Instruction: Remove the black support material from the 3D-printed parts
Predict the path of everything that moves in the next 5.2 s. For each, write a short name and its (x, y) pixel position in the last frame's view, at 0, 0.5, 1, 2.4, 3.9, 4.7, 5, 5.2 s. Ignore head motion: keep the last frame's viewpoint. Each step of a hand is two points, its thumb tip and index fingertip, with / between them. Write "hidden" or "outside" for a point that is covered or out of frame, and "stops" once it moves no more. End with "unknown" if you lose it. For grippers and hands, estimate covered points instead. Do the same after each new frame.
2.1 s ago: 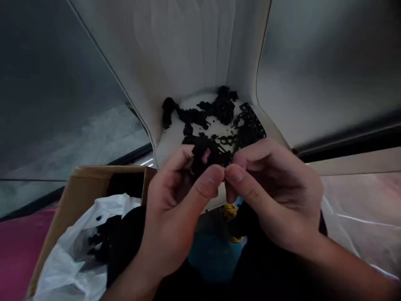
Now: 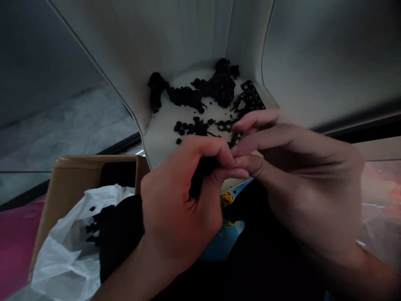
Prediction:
black perforated printed piece: (202, 170) (190, 154) (212, 138) (202, 138) (222, 161) (213, 175) (219, 153) (226, 157)
left hand: (235, 155)/(237, 173) (229, 143)/(214, 154) (210, 133)/(217, 116) (208, 127)/(194, 117) (210, 168)/(230, 168) unknown
right hand: (225, 161)/(234, 163) (296, 87)/(283, 141) (339, 54)/(309, 150) (204, 157)/(222, 151) (225, 167)/(227, 163) (228, 163)/(231, 155) (234, 156)/(237, 148) (234, 140)/(236, 138)

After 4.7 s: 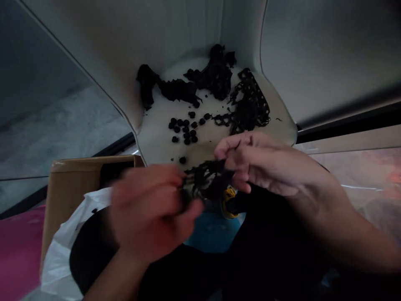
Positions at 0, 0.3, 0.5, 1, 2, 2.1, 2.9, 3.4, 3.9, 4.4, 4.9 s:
black perforated printed piece: (210, 178) (215, 154) (222, 158) (219, 148) (229, 160) (233, 163) (244, 170) (240, 171) (222, 160) (221, 155) (239, 147)
small black round part: hidden (171, 149) (181, 146) hidden hidden hidden hidden hidden hidden hidden hidden
right hand: (225, 164)/(227, 156) (231, 156)/(234, 148) (230, 140)/(232, 136) (216, 130)/(225, 127) (238, 164)/(247, 162) (242, 172)/(249, 167) (246, 177)/(251, 180) (244, 174)/(250, 178) (214, 181)/(217, 164) (215, 160)/(230, 163) (235, 134)/(249, 142)

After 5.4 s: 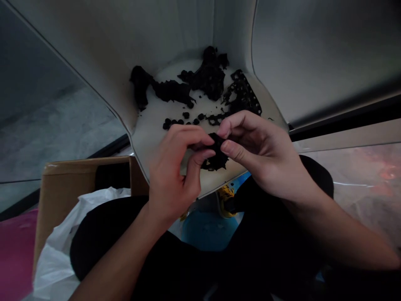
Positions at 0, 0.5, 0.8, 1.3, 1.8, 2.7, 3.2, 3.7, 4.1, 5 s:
black perforated printed piece: (215, 153) (208, 148) (209, 163) (209, 138) (206, 140) (219, 157) (224, 156) (238, 142) (226, 135) (257, 184)
small black round part: hidden hidden (188, 137) (178, 131) hidden hidden hidden hidden hidden hidden
left hand: (214, 151)/(216, 147) (208, 150)/(198, 150) (179, 130)/(170, 135) (181, 135)/(184, 129) (218, 137)/(203, 132) (235, 149)/(222, 141) (274, 138)/(245, 141) (269, 124)/(242, 129) (253, 124)/(220, 125) (278, 180)/(282, 157)
right hand: (211, 145)/(221, 140) (216, 152)/(208, 156) (217, 154)/(222, 163) (230, 118)/(225, 123) (207, 134)/(217, 119) (223, 141)/(229, 149) (240, 127)/(247, 146) (246, 117)/(250, 133) (233, 122)/(235, 129) (266, 164)/(269, 175)

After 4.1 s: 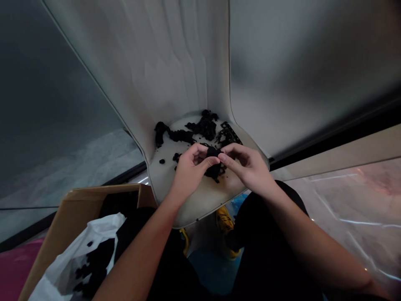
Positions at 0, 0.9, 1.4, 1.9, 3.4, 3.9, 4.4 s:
black perforated printed piece: (214, 163) (229, 189) (237, 188) (226, 182) (212, 162) (222, 165) (213, 168)
left hand: (226, 157)/(211, 157) (239, 186)/(237, 172) (237, 187)/(226, 188) (231, 177)/(219, 179) (218, 166)/(205, 153) (228, 169)/(217, 164) (212, 157)/(209, 159)
right hand: (216, 156)/(220, 159) (234, 178)/(236, 184) (231, 178)/(233, 182) (222, 171)/(229, 176) (208, 176)/(212, 160) (211, 169)/(216, 162) (206, 172)/(220, 169)

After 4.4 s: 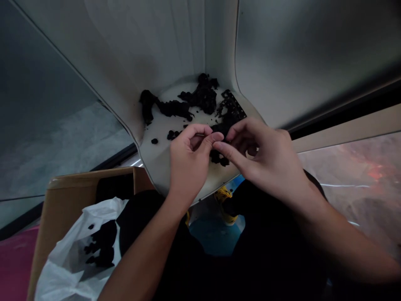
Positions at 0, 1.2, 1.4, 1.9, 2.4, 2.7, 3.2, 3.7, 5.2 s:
black perforated printed piece: (221, 146) (227, 134) (229, 140) (229, 143) (224, 160) (216, 153) (204, 148) (211, 143) (231, 148)
left hand: (218, 133)/(215, 135) (240, 141)/(223, 156) (245, 143)/(227, 159) (250, 152)/(233, 167) (240, 181)/(216, 186) (234, 169)/(221, 175) (239, 160)/(216, 170) (218, 146)/(215, 153) (241, 149)/(233, 132)
right hand: (212, 151)/(230, 146) (231, 149)/(239, 155) (235, 154)/(239, 158) (237, 161)/(244, 164) (235, 175)/(237, 183) (225, 168)/(229, 172) (226, 174)/(216, 169) (224, 149)/(222, 153) (231, 141)/(244, 141)

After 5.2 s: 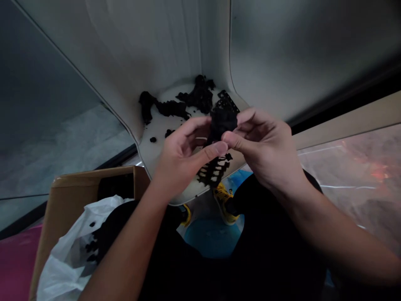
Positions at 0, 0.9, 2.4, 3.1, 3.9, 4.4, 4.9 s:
black perforated printed piece: (218, 140) (217, 142) (216, 130) (211, 144) (208, 145) (195, 155) (191, 150)
left hand: (227, 142)/(220, 126) (212, 142)/(202, 144) (218, 137)/(216, 127) (212, 140)/(210, 135) (203, 132)/(203, 132) (195, 146)/(201, 145) (192, 145)/(192, 139)
right hand: (215, 133)/(231, 134) (209, 150)/(229, 139) (220, 133)/(218, 140) (216, 144)/(215, 146) (210, 135)/(213, 133) (202, 149)/(199, 153) (199, 148)/(196, 150)

